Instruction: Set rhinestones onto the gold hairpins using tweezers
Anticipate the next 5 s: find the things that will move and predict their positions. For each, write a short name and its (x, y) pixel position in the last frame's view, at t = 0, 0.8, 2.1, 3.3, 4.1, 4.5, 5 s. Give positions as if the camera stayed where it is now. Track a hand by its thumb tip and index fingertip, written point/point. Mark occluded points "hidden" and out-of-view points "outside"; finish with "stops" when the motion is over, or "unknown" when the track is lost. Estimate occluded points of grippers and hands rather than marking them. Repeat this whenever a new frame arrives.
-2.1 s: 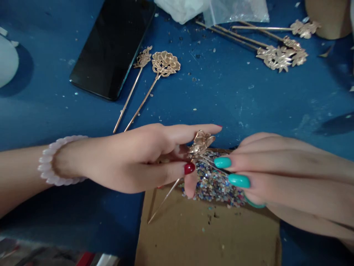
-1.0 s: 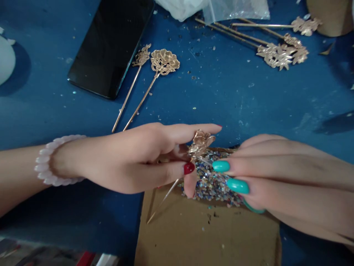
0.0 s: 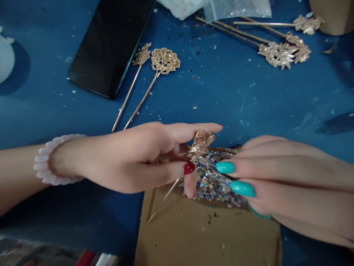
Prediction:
left hand: (185, 171)/(230, 126) (195, 170)/(255, 129) (184, 170)/(238, 127) (190, 168)/(261, 130) (183, 171)/(253, 128) (190, 168)/(260, 133) (187, 167)/(249, 128)

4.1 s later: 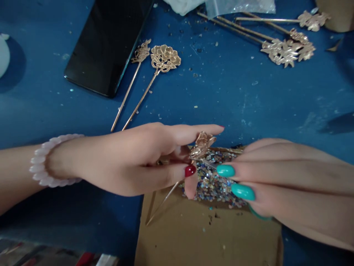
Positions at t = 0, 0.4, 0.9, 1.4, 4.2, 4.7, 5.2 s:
metal tweezers: (223, 177) (225, 181) (227, 185) (225, 183) (223, 180) stops
left hand: (184, 172)/(257, 128) (191, 170)/(265, 134) (188, 168)/(253, 128) (185, 168)/(257, 125) (191, 178)/(229, 136) (191, 177)/(229, 139) (194, 180)/(240, 142)

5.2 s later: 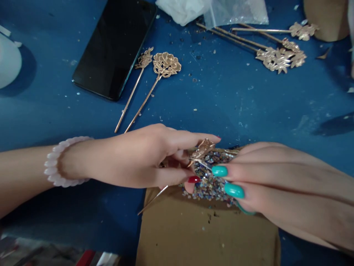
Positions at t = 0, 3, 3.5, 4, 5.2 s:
metal tweezers: (218, 177) hidden hidden (216, 180) (214, 184)
left hand: (193, 178)/(237, 143) (194, 177)/(248, 144) (195, 178)/(245, 150) (190, 177)/(228, 171) (190, 176)/(224, 143)

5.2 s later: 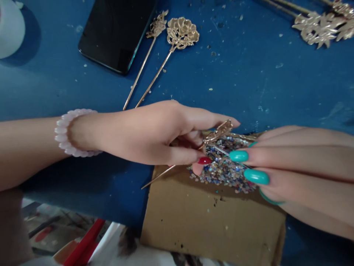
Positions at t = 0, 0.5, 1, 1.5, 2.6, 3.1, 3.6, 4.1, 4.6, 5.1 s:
metal tweezers: (236, 161) (239, 156) (239, 156) (238, 158) (236, 175) (245, 171) (245, 154) (242, 154) (245, 151) (243, 149)
left hand: (202, 157)/(242, 125) (203, 160)/(245, 134) (202, 159)/(246, 131) (202, 159)/(246, 131) (201, 164)/(247, 119) (195, 161)/(249, 121) (195, 156)/(244, 124) (194, 157)/(241, 123) (197, 158)/(242, 124) (198, 160)/(241, 125)

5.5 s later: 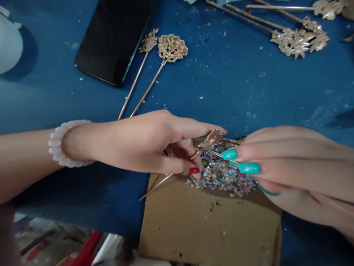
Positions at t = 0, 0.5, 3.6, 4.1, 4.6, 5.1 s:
left hand: (189, 165)/(228, 132) (191, 166)/(230, 133) (193, 169)/(236, 141) (193, 169)/(234, 134) (191, 164)/(235, 135) (190, 166)/(230, 154)

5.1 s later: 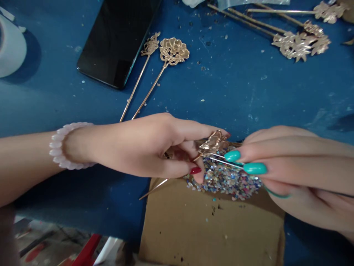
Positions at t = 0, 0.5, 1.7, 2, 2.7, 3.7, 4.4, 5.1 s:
metal tweezers: (232, 163) (231, 162) hidden hidden (228, 180) (228, 172) stops
left hand: (192, 168)/(233, 157) (191, 169)/(239, 141) (193, 171)/(235, 159) (192, 169)/(237, 150) (193, 171)/(233, 164) (194, 174)/(211, 178) (192, 172)/(218, 175) (191, 167)/(203, 176)

